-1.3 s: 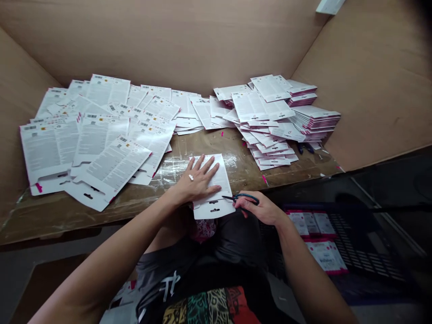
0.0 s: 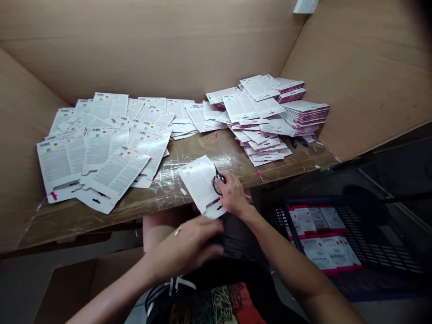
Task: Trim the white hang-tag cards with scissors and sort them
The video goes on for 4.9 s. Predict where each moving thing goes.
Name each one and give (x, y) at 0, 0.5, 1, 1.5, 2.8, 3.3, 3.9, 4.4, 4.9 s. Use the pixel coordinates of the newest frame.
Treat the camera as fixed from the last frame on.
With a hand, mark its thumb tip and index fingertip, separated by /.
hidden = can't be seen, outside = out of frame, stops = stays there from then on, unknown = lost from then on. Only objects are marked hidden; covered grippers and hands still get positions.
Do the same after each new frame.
dark-handled scissors: (218, 180) (224, 188) (229, 176) (260, 101) (221, 194) (218, 195) (214, 178) stops
white hang-tag card: (204, 186) (205, 176) (201, 181) (241, 91) hidden hidden hidden hidden hidden
white hang-tag card: (113, 178) (113, 178) (113, 178) (116, 184) (193, 182) stops
left hand: (217, 248)/(222, 235) (204, 199)/(202, 196) (199, 207)/(210, 195) (110, 189)/(93, 184) (196, 194)/(202, 186) (196, 194)/(202, 186) (204, 190)/(199, 189) (201, 191)/(203, 191) (138, 186)/(141, 188)
right hand: (220, 188)/(213, 183) (216, 197)/(219, 192) (222, 183)/(225, 179) (252, 101)/(253, 106) (218, 200)/(213, 203) (218, 200)/(211, 205) (210, 182)/(206, 182) (209, 182)/(206, 181) (208, 186)/(206, 182)

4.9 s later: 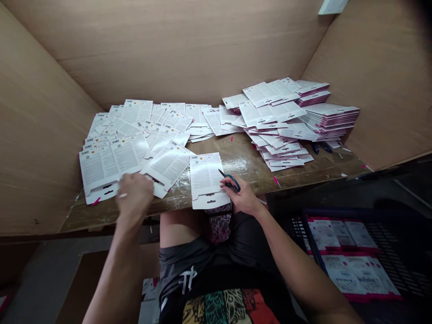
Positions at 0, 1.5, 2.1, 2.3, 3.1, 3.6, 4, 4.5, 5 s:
dark-handled scissors: (230, 181) (309, 91) (232, 197) (230, 199) (229, 197) (225, 184) (218, 192) (220, 185) (224, 184)
white hang-tag card: (208, 180) (260, 89) (252, 108) stops
white hang-tag card: (167, 168) (175, 175) (205, 185) (205, 186) (205, 185) (205, 185) (204, 188) (203, 177) (205, 182)
left hand: (158, 183)/(161, 186) (168, 178)/(161, 167) (205, 193)/(212, 184) (205, 193)/(212, 185) (205, 193)/(212, 185) (215, 191)/(213, 193) (171, 228)/(177, 224) (202, 201)/(201, 201) (200, 207)/(209, 195)
right hand: (224, 187)/(222, 184) (287, 92)/(286, 99) (227, 200)/(225, 205) (224, 202)/(224, 208) (224, 202)/(223, 209) (222, 188)/(218, 190) (217, 216)/(210, 197) (213, 197)/(214, 191) (219, 191)/(219, 187)

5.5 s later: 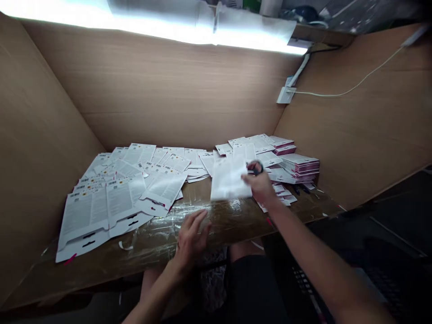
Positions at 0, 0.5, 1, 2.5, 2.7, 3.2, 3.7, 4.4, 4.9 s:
dark-handled scissors: (254, 168) (251, 193) (244, 229) (237, 224) (237, 226) (237, 212) (236, 231) (246, 232) (273, 156)
white hang-tag card: (229, 177) (245, 156) (245, 156) (245, 156) (245, 156) (245, 156) (245, 156) (245, 156) hidden
white hang-tag card: hidden (220, 161) (215, 215) (216, 215) (215, 215) (215, 213) (216, 222) (214, 221) (243, 160)
white hang-tag card: hidden (209, 160) (195, 222) (195, 225) (195, 225) (195, 225) (195, 225) (195, 225) (202, 237)
left hand: (206, 220)/(208, 205) (216, 176)/(218, 176) (214, 256)/(216, 231) (221, 227)/(226, 222) (221, 225)/(226, 223) (227, 226)/(228, 232) (223, 259)/(216, 245) (214, 255)/(224, 244) (199, 226)/(188, 208)
right hand: (243, 174)/(249, 168) (244, 195)/(242, 197) (242, 235)/(239, 239) (239, 227)/(233, 230) (238, 229)/(230, 231) (236, 222)/(228, 215) (231, 256)/(228, 240) (235, 239)/(238, 230) (259, 167)/(261, 165)

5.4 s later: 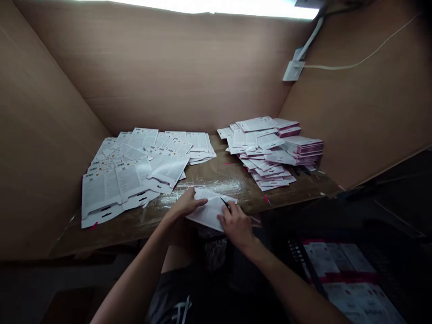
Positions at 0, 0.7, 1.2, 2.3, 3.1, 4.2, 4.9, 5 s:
dark-handled scissors: (227, 206) (240, 197) (242, 213) (240, 208) (236, 206) (219, 211) (237, 200) (237, 201)
white hang-tag card: (211, 209) (224, 199) (220, 205) (219, 203) (216, 200) (233, 134) stops
right hand: (220, 218)/(221, 211) (235, 201)/(230, 194) (245, 215)/(242, 217) (240, 214)/(240, 211) (234, 209)/(232, 204) (223, 221)/(213, 209) (229, 199)/(229, 197) (231, 201)/(230, 199)

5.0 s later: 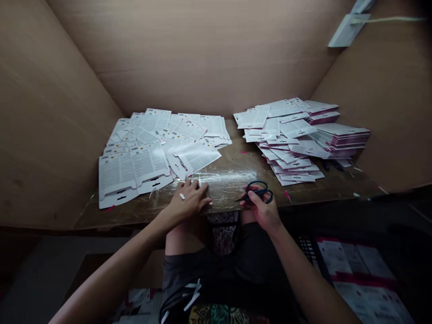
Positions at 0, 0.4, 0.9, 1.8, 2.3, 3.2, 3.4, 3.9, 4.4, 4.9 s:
dark-handled scissors: (255, 193) (254, 202) (255, 208) (254, 207) (256, 208) (258, 197) (255, 196) (254, 199) (247, 214) (247, 200)
white hang-tag card: (194, 157) (207, 163) (213, 163) (228, 191) (228, 194) (230, 195) (230, 194) (233, 195) (227, 190) (222, 194)
left hand: (206, 191)/(204, 180) (208, 170)/(203, 155) (208, 157)/(202, 148) (225, 205)/(231, 193) (230, 210)/(232, 197) (235, 208)/(229, 205) (235, 206)/(231, 206) (186, 201)/(190, 203) (230, 218)/(225, 214) (219, 220)/(230, 208)
right hand: (248, 193)/(246, 190) (247, 199)/(246, 197) (249, 205)/(247, 204) (248, 204)/(248, 202) (248, 204)/(247, 204) (255, 196)/(251, 191) (252, 194)/(247, 189) (249, 201)/(244, 190) (244, 213)/(236, 204) (241, 202)/(243, 193)

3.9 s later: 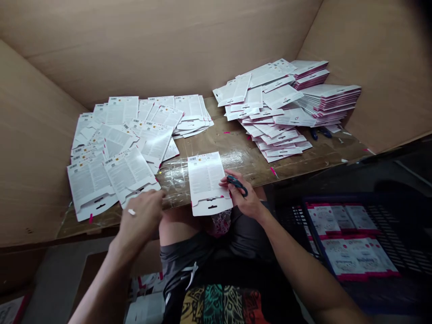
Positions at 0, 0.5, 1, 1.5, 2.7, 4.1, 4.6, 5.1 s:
dark-handled scissors: (235, 184) (231, 198) (229, 185) hidden (221, 187) (208, 196) (232, 154) (226, 164)
white hang-tag card: (209, 184) (207, 179) (200, 183) hidden (209, 97) stops
white hang-tag card: (132, 176) (132, 176) (132, 176) (157, 183) (195, 190) (191, 177) (204, 164) (226, 99)
white hang-tag card: (91, 187) (91, 187) (91, 187) (91, 187) (91, 187) (91, 187) (91, 187) (138, 189)
left hand: (166, 196)/(172, 196) (213, 205)/(209, 202) (202, 209)/(212, 196) (162, 196)/(160, 183) (199, 205)/(204, 192) (198, 204)/(203, 193) (170, 207)/(165, 189) (131, 201)/(125, 193)
right hand: (229, 187)/(224, 175) (228, 198)/(219, 191) (224, 188)/(225, 178) unknown

